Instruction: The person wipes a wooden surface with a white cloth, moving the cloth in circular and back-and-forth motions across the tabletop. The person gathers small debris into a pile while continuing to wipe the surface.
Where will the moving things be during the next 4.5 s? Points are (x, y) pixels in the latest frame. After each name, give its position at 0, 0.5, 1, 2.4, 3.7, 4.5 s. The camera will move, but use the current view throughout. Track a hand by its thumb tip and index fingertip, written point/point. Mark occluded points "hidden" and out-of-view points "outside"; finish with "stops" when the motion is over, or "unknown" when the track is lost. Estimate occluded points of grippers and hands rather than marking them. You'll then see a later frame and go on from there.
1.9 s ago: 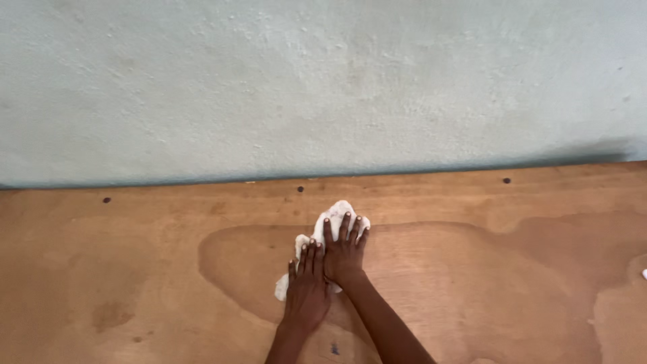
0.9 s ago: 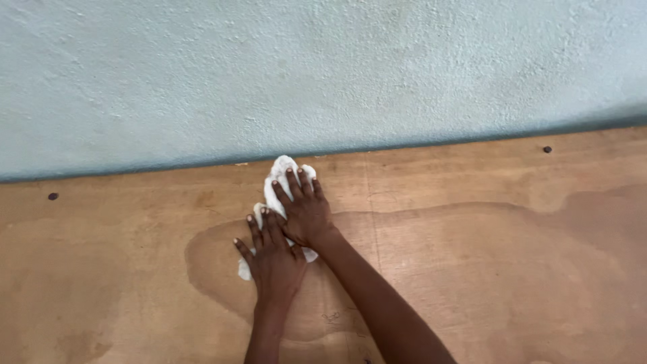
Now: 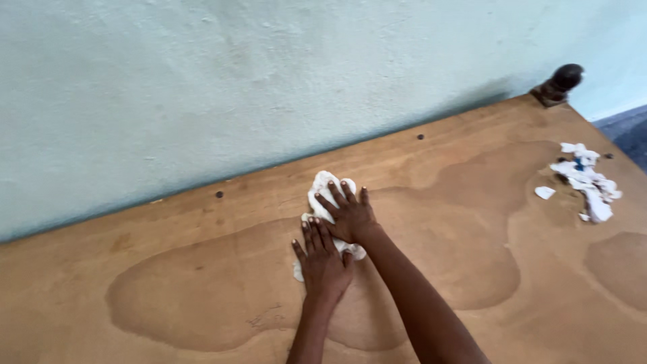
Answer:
white cloth: (328, 217) (361, 219) (369, 213) (420, 199) (464, 121) (500, 112)
left hand: (349, 251)/(318, 221) (393, 260)/(361, 234) (406, 256)/(373, 232) (479, 255)/(434, 223) (478, 163)/(458, 132) (496, 135)/(492, 117)
right hand: (320, 223)/(318, 194) (338, 222)/(344, 191) (347, 219)/(351, 191) (397, 213)/(392, 185) (438, 112)/(456, 99) (496, 105)/(532, 98)

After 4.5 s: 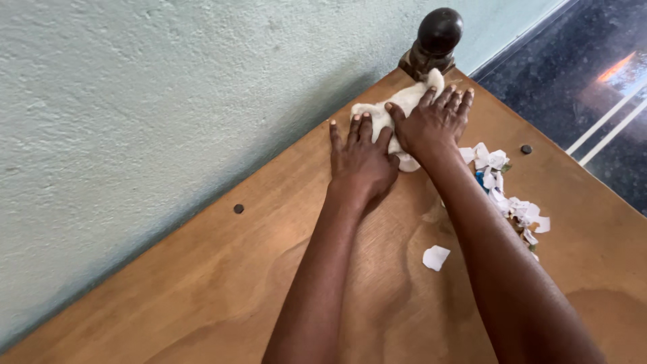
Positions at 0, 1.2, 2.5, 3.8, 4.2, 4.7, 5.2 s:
white cloth: (396, 114) (446, 118) (440, 226) (334, 276) (388, 321) outside outside
left hand: (394, 157)/(386, 126) (439, 138)/(447, 116) (418, 254)/(423, 223) (321, 321)/(335, 285) (374, 361)/(390, 331) outside outside
right hand: (389, 103)/(437, 81) (471, 116)/(497, 89) (456, 226)/(456, 181) (341, 294)/(346, 256) (405, 333)/(398, 314) outside outside

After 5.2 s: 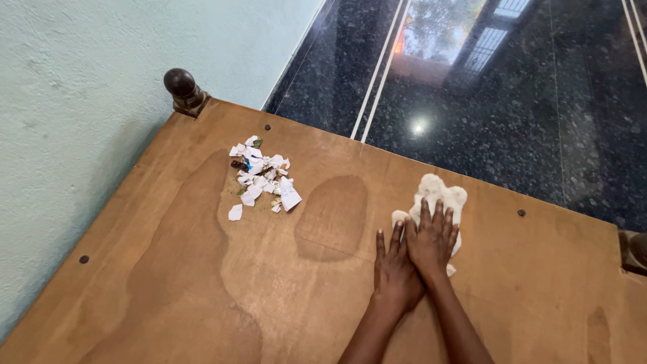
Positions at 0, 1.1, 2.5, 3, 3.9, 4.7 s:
white cloth: (432, 210) (291, 151) (299, 219) (342, 200) (300, 166) (94, 315)
pile of paper scraps: (263, 177) (266, 184) (250, 175) (250, 175) (255, 178) (234, 200)
left hand: (434, 266)/(425, 228) (330, 176)/(311, 154) (290, 259)/(289, 242) (336, 231)/(336, 222) (310, 171)/(309, 163) (38, 326)/(5, 325)
right hand: (407, 220)/(426, 201) (313, 151)/(302, 144) (299, 226)/(304, 207) (347, 200)/(347, 181) (312, 172)/(310, 150) (122, 278)/(145, 234)

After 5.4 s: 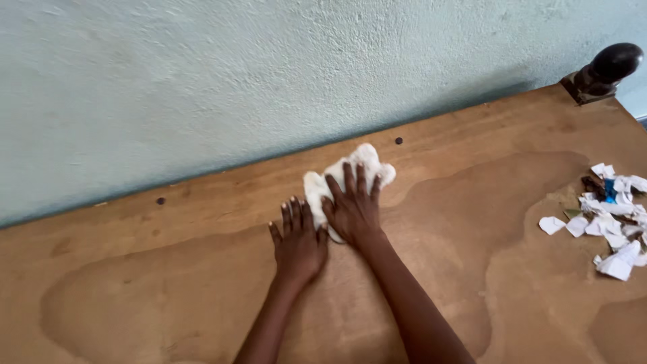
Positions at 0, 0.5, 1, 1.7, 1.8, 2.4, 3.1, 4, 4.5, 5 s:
white cloth: (346, 185) (388, 161) (371, 214) (219, 189) (203, 196) (340, 200) (297, 243) (218, 245) (207, 219) (109, 209)
left hand: (325, 225)/(302, 202) (355, 195)/(336, 169) (333, 245)/(316, 219) (211, 239)/(185, 225) (196, 247)/(165, 235) (335, 255)/(304, 234) (263, 260)/(252, 237) (220, 249)/(211, 225) (192, 228)/(200, 202) (94, 211)/(87, 188)
right hand: (323, 196)/(329, 173) (361, 171)/(377, 146) (342, 222)/(363, 196) (202, 208)/(205, 179) (188, 222)/(186, 193) (324, 215)/(325, 186) (272, 272)/(297, 234) (217, 279)/(221, 248) (190, 257)/(206, 223) (100, 242)/(114, 207)

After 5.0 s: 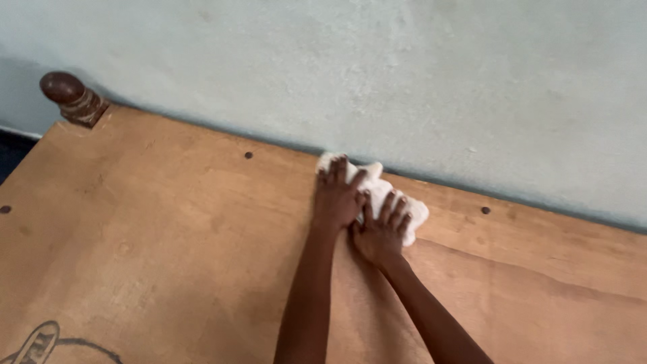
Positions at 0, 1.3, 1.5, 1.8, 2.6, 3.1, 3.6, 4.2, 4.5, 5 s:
white cloth: (372, 194) (391, 237) (416, 236) (429, 246) (424, 263) (339, 252) (254, 188) (126, 168) (75, 189) (111, 207)
left hand: (364, 192)/(361, 168) (382, 255)/(368, 222) (408, 255)/(393, 224) (421, 263)/(406, 233) (422, 269)/(416, 237) (339, 265)/(346, 233) (256, 186)/(244, 156) (127, 164)/(101, 139) (77, 184)/(37, 165) (114, 207)/(76, 187)
right hand: (351, 220)/(368, 192) (395, 265)/(391, 233) (422, 268)/(418, 236) (436, 271)/(433, 241) (396, 292)/(422, 267) (307, 287)/(331, 263) (228, 229)/(242, 200) (105, 215)/(125, 180) (55, 235)/(74, 194) (104, 256)/(113, 216)

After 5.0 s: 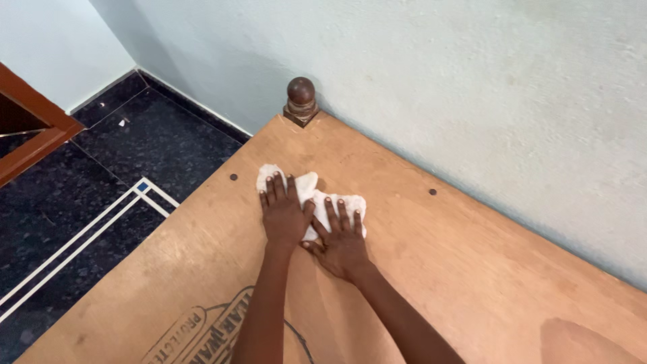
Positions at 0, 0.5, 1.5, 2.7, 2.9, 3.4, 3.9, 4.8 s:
white cloth: (312, 202) (414, 230) (312, 214) (250, 262) (290, 240) (476, 212) outside (397, 202)
left hand: (312, 202)/(288, 177) (415, 231)/(397, 200) (309, 214)/(291, 182) (251, 261)/(214, 243) (295, 238)/(261, 218) (477, 221)/(454, 189) outside (390, 212)/(375, 193)
right hand: (304, 244)/(312, 210) (399, 270)/(412, 243) (291, 254)/(310, 225) (257, 313)/(250, 273) (300, 288)/(296, 250) (476, 251)/(479, 220) (638, 361)/outside (390, 212)/(408, 190)

